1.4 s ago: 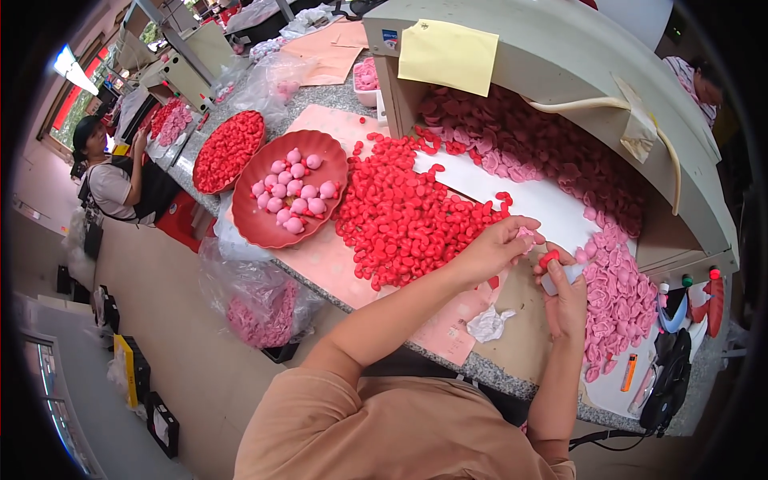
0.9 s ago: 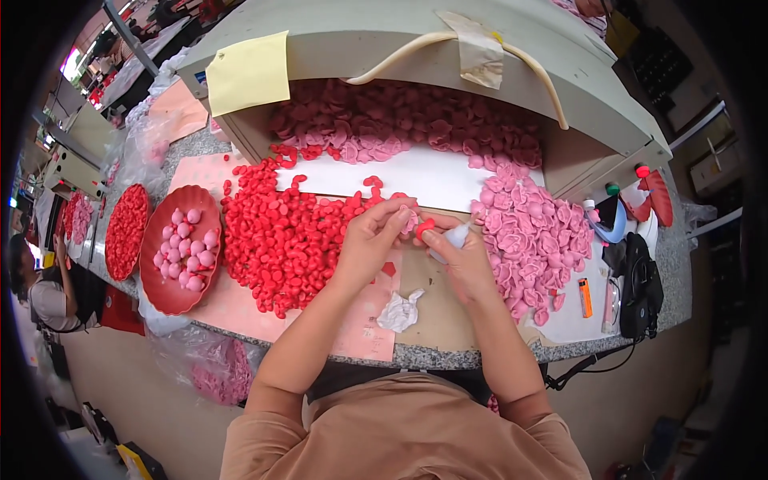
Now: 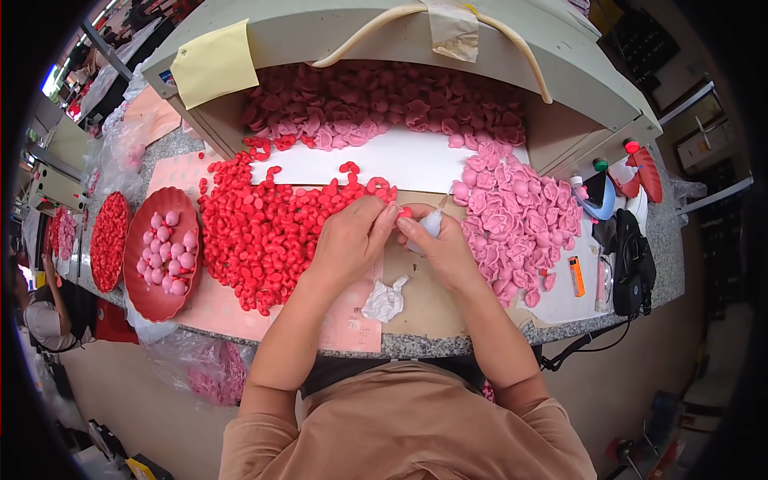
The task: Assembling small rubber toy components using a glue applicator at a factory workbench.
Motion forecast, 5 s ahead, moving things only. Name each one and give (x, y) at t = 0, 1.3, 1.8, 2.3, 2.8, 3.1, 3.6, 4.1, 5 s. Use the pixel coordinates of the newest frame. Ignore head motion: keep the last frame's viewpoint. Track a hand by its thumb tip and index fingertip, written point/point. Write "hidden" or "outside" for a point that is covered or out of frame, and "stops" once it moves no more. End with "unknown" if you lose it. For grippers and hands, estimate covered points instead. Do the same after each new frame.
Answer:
translucent glue bottle: (426, 230) (424, 227) (426, 232) (420, 230) (425, 219) (449, 193) (462, 207) (454, 210) (453, 210)
pink rubber half shell, base: hidden hidden (398, 219) (397, 205) (360, 194) (389, 198) (392, 209) stops
small curved red rubber piece: (404, 212) (409, 209) (410, 216) (383, 211) (356, 206) (380, 206) stops
left hand: (392, 213)/(382, 217) (392, 211)/(387, 217) (394, 215)/(386, 225) (380, 209)/(380, 194) (331, 178)/(361, 171) (360, 185)/(389, 184) (370, 194)/(394, 196) stops
right hand: (402, 223)/(397, 215) (404, 218)/(399, 212) (403, 224)/(401, 220) (411, 210)/(398, 210) (408, 216)/(406, 210) (447, 200)/(451, 194) (452, 204)/(464, 201) (443, 208)/(455, 207) (439, 210)/(451, 207)

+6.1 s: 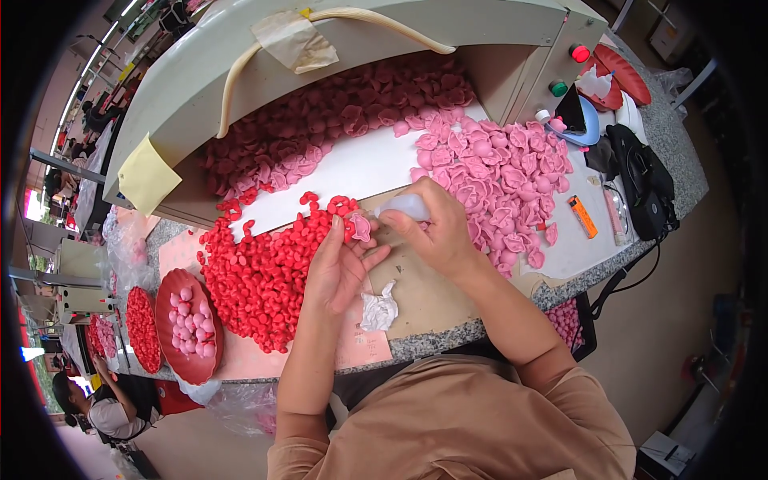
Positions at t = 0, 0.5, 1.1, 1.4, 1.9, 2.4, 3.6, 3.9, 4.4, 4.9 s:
pink rubber half shell, base: (360, 227) (360, 225) (355, 220) (354, 213) (350, 211) (346, 208) (348, 209) (346, 207) (354, 211) (357, 211)
left hand: (334, 219)/(361, 215) (334, 221)/(358, 210) (333, 223)/(349, 204) (337, 224)/(344, 200) (337, 224)/(340, 198) (334, 222)/(340, 198) (337, 223)/(339, 197) (335, 222)/(339, 197) (337, 221)/(348, 201) (339, 220)/(351, 201)

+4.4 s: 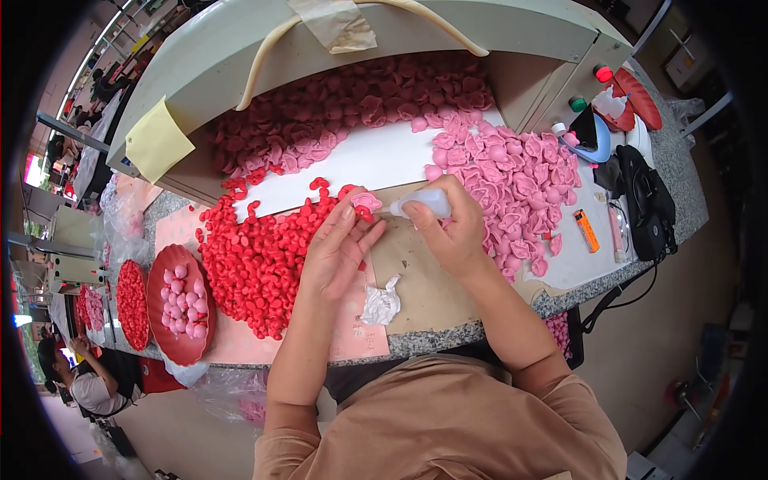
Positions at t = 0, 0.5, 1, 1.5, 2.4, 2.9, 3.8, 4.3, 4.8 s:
translucent glue bottle: (422, 204) (422, 206) (447, 221) (417, 253) (417, 250) (408, 242) (432, 218) (421, 221) (421, 224)
pink rubber half shell, base: (366, 202) (369, 201) (337, 196) (309, 191) (342, 192) (332, 190) (369, 209) (376, 212) (377, 216)
small curved red rubber piece: (362, 212) (366, 213) (326, 203) (300, 199) (335, 199) (323, 196) (360, 214) (368, 216) (369, 219)
pink rubber half shell, domed: hidden hidden (421, 223) (396, 241) (388, 242) (389, 236) (389, 209) (378, 210) (378, 213)
left hand: (348, 210)/(360, 190) (350, 209)/(363, 190) (308, 198)/(335, 188) (283, 195)/(305, 192) (318, 199)/(334, 184) (310, 197)/(322, 191) (343, 211)/(364, 195) (355, 212)/(372, 196) (359, 216)/(372, 196)
right hand: (409, 204)/(424, 200) (408, 206)/(424, 200) (434, 220)/(440, 209) (409, 258)/(407, 234) (404, 249)/(393, 227) (404, 247)/(393, 225) (397, 222)/(392, 193) (386, 228)/(382, 198) (387, 230)/(382, 203)

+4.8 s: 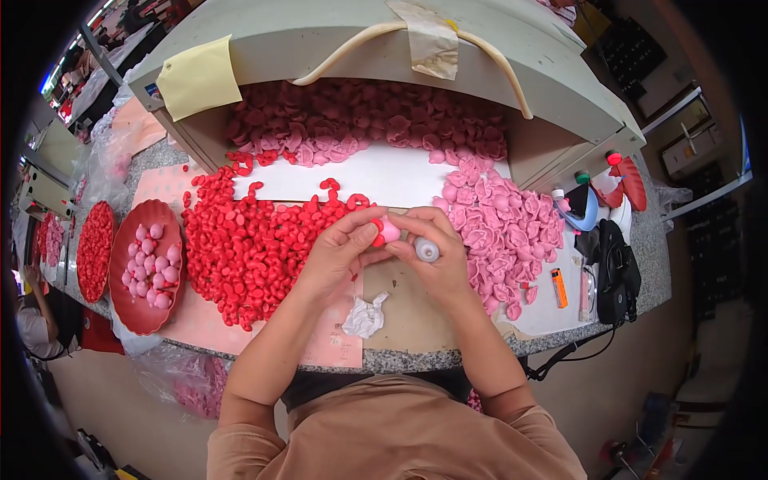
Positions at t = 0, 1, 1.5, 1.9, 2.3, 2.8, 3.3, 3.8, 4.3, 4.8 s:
translucent glue bottle: (426, 250) (421, 259) (420, 267) (419, 260) (423, 254) (430, 252) stops
pink rubber half shell, base: (385, 232) (389, 246) (390, 252) (386, 247) stops
pink rubber half shell, domed: (390, 229) (393, 244) (394, 248) (390, 243) stops
left hand: (369, 227)/(383, 211) (382, 256)/(386, 238) (375, 259)/(375, 242) (370, 251)/(371, 237) (361, 250)/(366, 227) (365, 248)/(373, 225) stops
right hand: (392, 248)/(394, 220) (385, 262)/(394, 232) (384, 269)/(395, 232) (382, 266)/(390, 231) (389, 256)/(388, 228) (407, 247)/(396, 223) stops

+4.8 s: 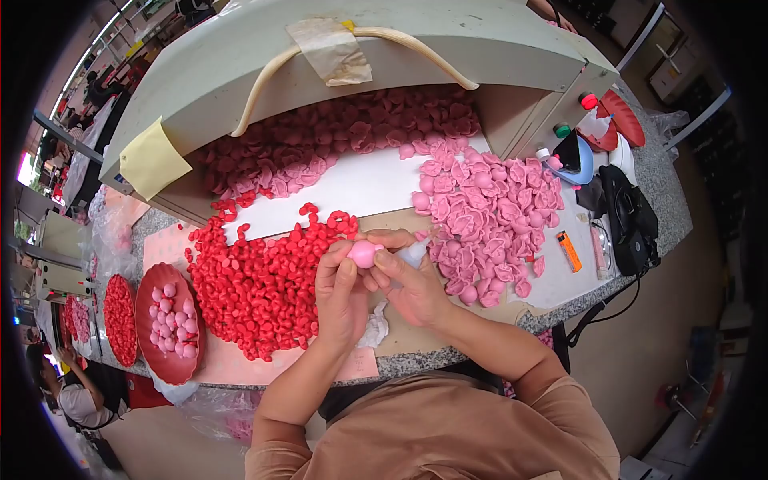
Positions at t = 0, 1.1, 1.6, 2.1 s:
pink rubber half shell, domed: (362, 252) (363, 251) (360, 248) (371, 239)
left hand: (342, 263)/(350, 242) (347, 263)/(349, 246) (339, 258)/(348, 238) (365, 259)/(330, 221)

